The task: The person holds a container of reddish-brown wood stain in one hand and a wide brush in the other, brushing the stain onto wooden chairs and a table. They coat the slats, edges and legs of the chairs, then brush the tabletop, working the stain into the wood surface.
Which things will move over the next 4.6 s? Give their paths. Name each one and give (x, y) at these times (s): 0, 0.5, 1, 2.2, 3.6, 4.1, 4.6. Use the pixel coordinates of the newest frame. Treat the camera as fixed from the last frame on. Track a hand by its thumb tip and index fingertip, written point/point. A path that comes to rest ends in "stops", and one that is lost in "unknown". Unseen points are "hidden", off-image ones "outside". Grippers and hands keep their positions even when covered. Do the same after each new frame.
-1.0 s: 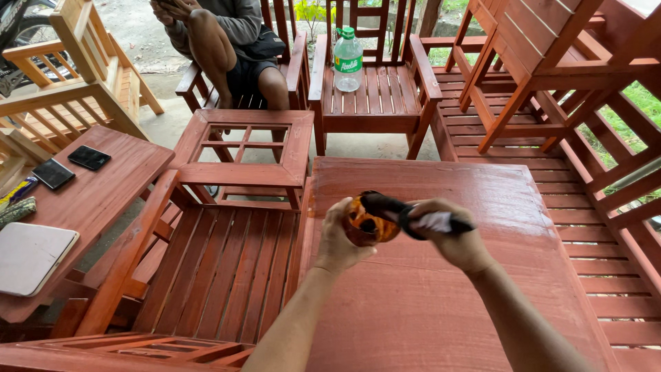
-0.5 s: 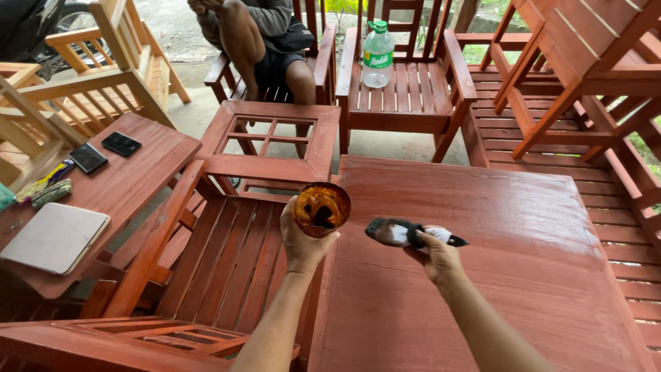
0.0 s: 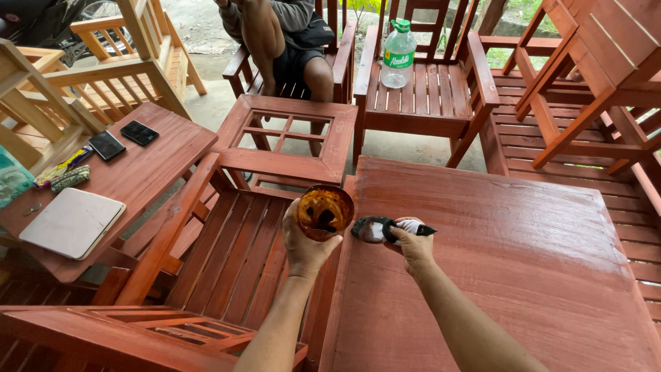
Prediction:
round container of wood stain: (324, 213) (349, 215) (393, 218) (357, 208) (367, 207) (405, 209) (403, 215)
wide black and white brush: (390, 229) (445, 242) (555, 274) (474, 245) (454, 262) (557, 290) (595, 296)
left hand: (339, 235)/(298, 201) (362, 241)/(323, 202) (405, 245)/(368, 202) (371, 232)/(330, 195) (381, 232)/(340, 194) (418, 234)/(378, 194) (418, 240)/(376, 202)
right hand: (390, 225)/(396, 221) (443, 239)/(452, 235) (554, 267)/(566, 267) (469, 246)/(474, 242) (453, 265)/(458, 262) (555, 290)/(561, 289) (590, 299)/(590, 295)

